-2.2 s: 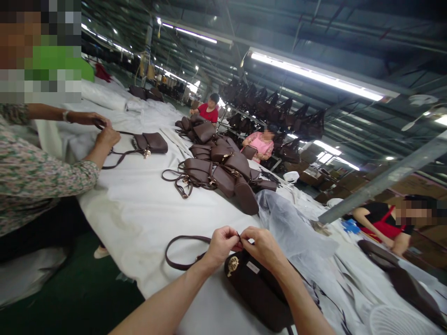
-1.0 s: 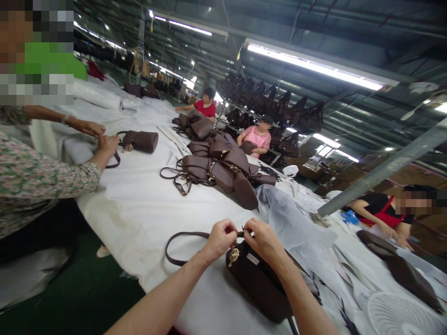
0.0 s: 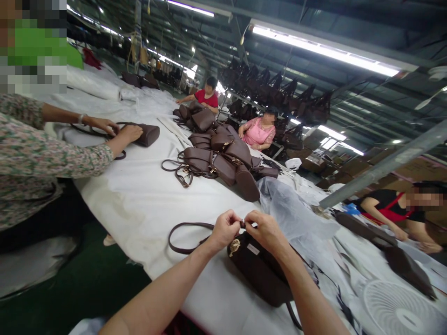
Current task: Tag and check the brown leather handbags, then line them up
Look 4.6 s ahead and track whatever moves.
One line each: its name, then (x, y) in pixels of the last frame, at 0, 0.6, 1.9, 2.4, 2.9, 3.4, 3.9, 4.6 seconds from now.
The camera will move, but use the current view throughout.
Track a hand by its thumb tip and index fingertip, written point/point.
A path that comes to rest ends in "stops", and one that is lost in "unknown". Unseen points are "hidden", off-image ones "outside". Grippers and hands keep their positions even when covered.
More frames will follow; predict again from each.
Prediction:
brown leather handbag with long strap: (260, 272) (260, 268) (258, 264) (255, 258) (258, 259) (270, 282) (274, 293) (297, 296)
black brand hang tag: hidden hidden (237, 217) (215, 235) (191, 254) (202, 268) (204, 266) (232, 283)
left hand: (240, 226)/(240, 224) (235, 220)/(231, 217) (229, 210)/(233, 212) (232, 216)/(235, 213) (182, 247)/(190, 247) (242, 244)/(239, 259) (248, 215)/(246, 205) (366, 218)/(379, 208)
right hand: (248, 222)/(246, 227) (265, 264)/(243, 250) (241, 215)/(238, 218) (233, 218)/(231, 221) (261, 241)/(253, 218) (276, 268)/(268, 251) (276, 274)/(266, 252) (288, 211)/(279, 212)

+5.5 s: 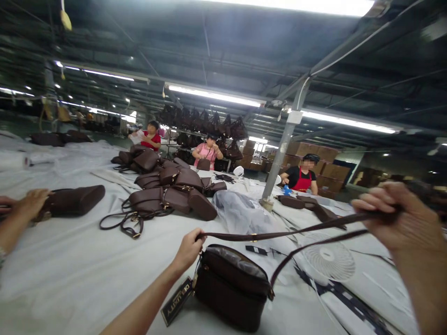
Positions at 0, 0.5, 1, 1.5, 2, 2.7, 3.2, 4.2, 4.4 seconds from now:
black brand hang tag: (177, 301) (184, 295) (183, 303) (184, 304) (176, 302) (174, 299) stops
left hand: (205, 238)/(204, 242) (244, 230)/(244, 231) (234, 230)/(236, 229) (241, 202)/(240, 213) (233, 208)/(233, 217) (250, 233)/(241, 237) (219, 201)/(211, 210) (243, 227)/(235, 228) (243, 244)/(237, 235)

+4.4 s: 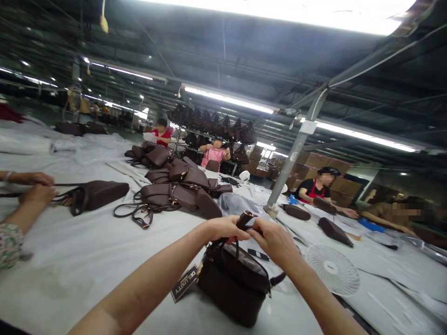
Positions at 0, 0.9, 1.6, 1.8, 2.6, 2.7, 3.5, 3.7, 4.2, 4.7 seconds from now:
brown leather handbag with long strap: (233, 285) (246, 269) (247, 274) (245, 277) (239, 283) (239, 283) (232, 281) (230, 283) (229, 283) hidden
black brand hang tag: (185, 284) (209, 271) (210, 279) (205, 282) (193, 287) (193, 286) (186, 281) (185, 282) (183, 284) hidden
white paper strip: hidden hidden hidden hidden (319, 330) (331, 310) (281, 288) (277, 288) (257, 273) (247, 255)
left hand: (252, 244)/(246, 235) (241, 232)/(233, 235) (244, 230)/(235, 234) (244, 232)/(234, 234) (240, 234)/(230, 234) (240, 233)/(230, 234) (239, 235)/(232, 234) (239, 235)/(233, 234) (242, 236)/(245, 237) unknown
right hand: (250, 230)/(252, 232) (281, 286)/(280, 290) (325, 308)/(320, 306) (337, 319)/(329, 307) (335, 316)/(339, 307) (330, 310)/(335, 295) (276, 272)/(275, 287) (278, 269)/(263, 277) (238, 237)/(237, 246) (240, 236)/(240, 236)

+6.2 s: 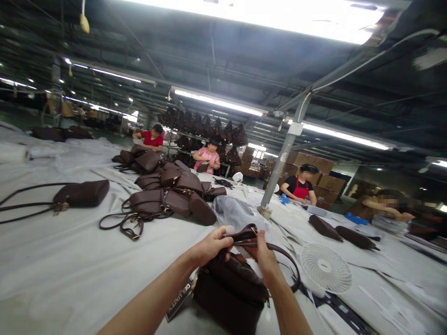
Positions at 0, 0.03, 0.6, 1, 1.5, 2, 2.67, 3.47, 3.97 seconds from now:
white paper strip: (251, 263) (253, 264) (232, 245) (238, 241) (234, 238) (234, 238) (238, 237) (237, 215) (242, 219)
left hand: (236, 242)/(232, 239) (236, 243)/(231, 239) (232, 231)/(229, 230) (234, 236)/(233, 243) (234, 236)/(234, 243) (230, 234)/(232, 245) (231, 238)/(232, 248) (239, 226)/(241, 234) (237, 239)/(239, 241)
right hand: (257, 229)/(240, 234) (258, 229)/(241, 234) (233, 248)/(231, 243) (241, 237)/(238, 237) (231, 229)/(235, 234) (229, 234)/(235, 227) (236, 229)/(239, 233) (233, 207)/(235, 212) unknown

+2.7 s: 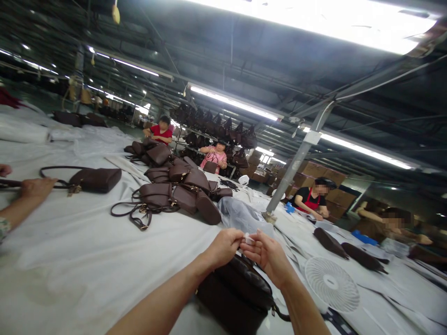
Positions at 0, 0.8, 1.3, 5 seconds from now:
brown leather handbag with long strap: (234, 298) (235, 293) (236, 293) (248, 320)
white paper strip: (248, 240) (249, 218) (254, 223) hidden
left hand: (241, 241)/(241, 250) (251, 229)/(252, 238) (247, 242)/(249, 244) (240, 317)/(235, 319)
right hand: (249, 232)/(249, 236) (247, 210)/(249, 215) unknown

